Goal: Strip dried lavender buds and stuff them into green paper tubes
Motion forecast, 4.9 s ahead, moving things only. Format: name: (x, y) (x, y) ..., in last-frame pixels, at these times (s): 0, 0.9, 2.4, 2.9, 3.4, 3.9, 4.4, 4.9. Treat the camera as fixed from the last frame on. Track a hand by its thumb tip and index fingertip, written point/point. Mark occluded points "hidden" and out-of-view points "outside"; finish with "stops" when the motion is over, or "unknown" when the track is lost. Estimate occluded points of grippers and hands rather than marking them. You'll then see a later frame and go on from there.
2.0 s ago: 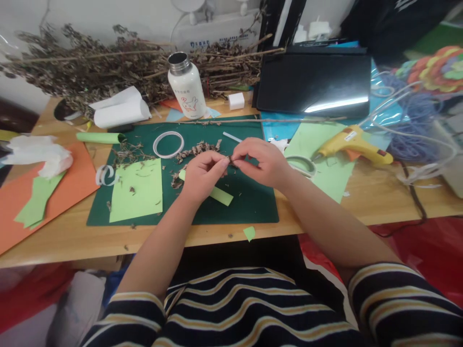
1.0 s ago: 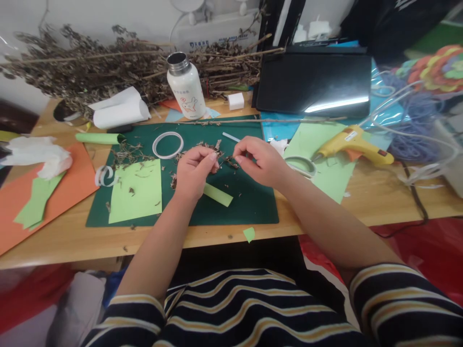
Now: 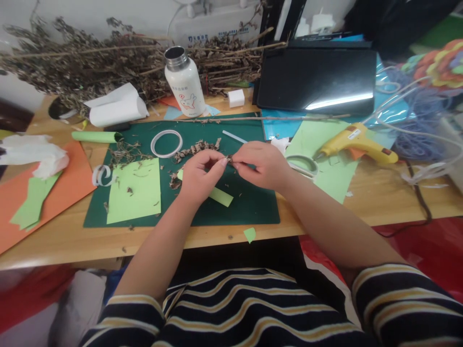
left hand: (225, 162)/(225, 165) (212, 154)/(206, 156) (218, 154)/(215, 158) (230, 168)/(227, 164) (231, 168)/(231, 156) (237, 172)/(233, 165) (217, 160)/(222, 164) (224, 163)/(231, 160)
right hand: (235, 164)/(231, 169) (244, 162)/(242, 172) (233, 162)/(232, 167) (234, 163)/(231, 167) (236, 159)/(235, 163) (238, 161)/(237, 165) (246, 152)/(246, 157) (249, 150)/(245, 154)

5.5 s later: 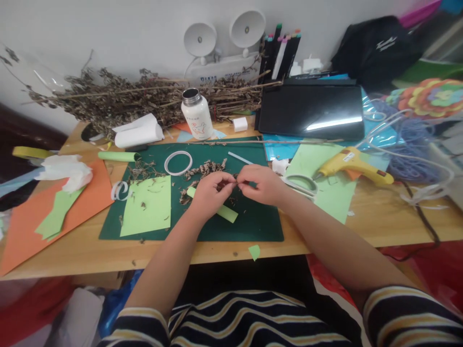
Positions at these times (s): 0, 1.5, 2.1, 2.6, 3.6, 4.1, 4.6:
dried lavender sprig: (237, 182) (236, 179) (234, 178) (232, 179) (235, 193) hidden hidden
left hand: (233, 183)/(235, 183) (229, 181)/(230, 181) (228, 180)/(229, 184) (228, 180)/(230, 183) (236, 203)/(232, 206) (191, 164)/(196, 163) (228, 180)/(227, 172)
right hand: (241, 183)/(241, 189) (242, 180)/(242, 185) (237, 181)/(238, 185) (234, 182)/(233, 184) (240, 192)/(253, 195) (236, 177)/(240, 169) (235, 174)/(235, 173)

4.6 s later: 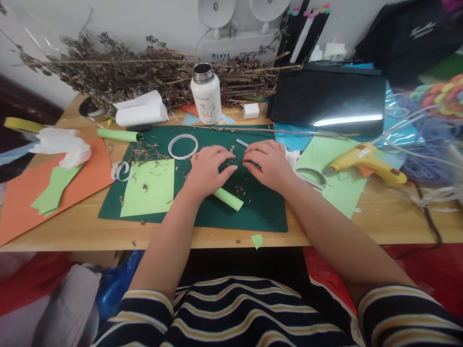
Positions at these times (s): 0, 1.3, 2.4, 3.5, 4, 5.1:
small dried lavender stalk: (227, 169) (227, 169) (227, 169) (245, 167) (237, 170) (240, 170)
left hand: (235, 167)/(235, 159) (218, 148)/(221, 155) (206, 144)/(205, 158) (243, 166)/(238, 178) (230, 158)/(224, 172) (239, 167)/(234, 177)
right hand: (243, 162)/(242, 161) (238, 184)/(233, 179) (241, 170)/(249, 177) (237, 176)/(237, 165) (242, 174)/(248, 180) (240, 175)/(241, 178)

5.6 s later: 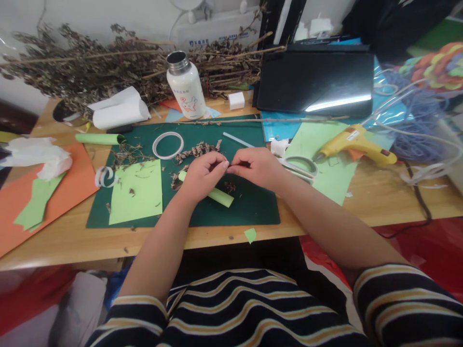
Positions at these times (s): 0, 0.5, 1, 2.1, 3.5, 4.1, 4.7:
left hand: (225, 164)/(225, 169) (230, 166)/(224, 170) (224, 169)/(219, 173) (222, 168)/(218, 172) (192, 138)/(194, 159) (230, 161)/(221, 178) (186, 137)/(187, 150)
right hand: (225, 170)/(234, 172) (231, 165)/(230, 169) (237, 156)/(239, 161) (231, 168)/(232, 172) (235, 176)/(234, 179) (225, 172)/(228, 169) (241, 154)/(256, 164)

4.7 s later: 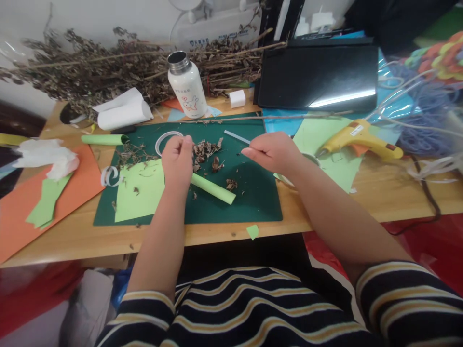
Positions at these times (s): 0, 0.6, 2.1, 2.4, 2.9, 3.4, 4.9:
clump of dried lavender buds: (231, 184) (231, 184) (234, 177) (249, 154) (226, 135) (208, 174) (219, 173)
left hand: (187, 135)/(188, 148) (183, 139)/(182, 135) (213, 194)/(215, 189) (213, 193)/(215, 188) (232, 181)/(218, 167) (229, 180)/(218, 171) (229, 183)/(222, 173)
right hand: (241, 150)/(257, 160) (232, 178)/(222, 166) (235, 178)/(228, 181) (241, 160)/(242, 155) (223, 135)/(224, 131) (200, 172)/(203, 166) (226, 186)/(226, 185)

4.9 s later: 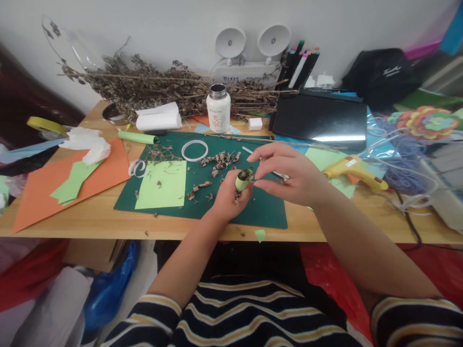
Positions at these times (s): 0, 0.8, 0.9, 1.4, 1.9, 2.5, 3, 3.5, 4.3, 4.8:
right hand: (256, 181)/(255, 181) (263, 186)/(259, 184) (240, 200)/(246, 195) (239, 196)/(243, 200) (246, 170)/(235, 172) (240, 187)/(243, 187) (244, 193)/(263, 188) (251, 196)/(264, 192) unknown

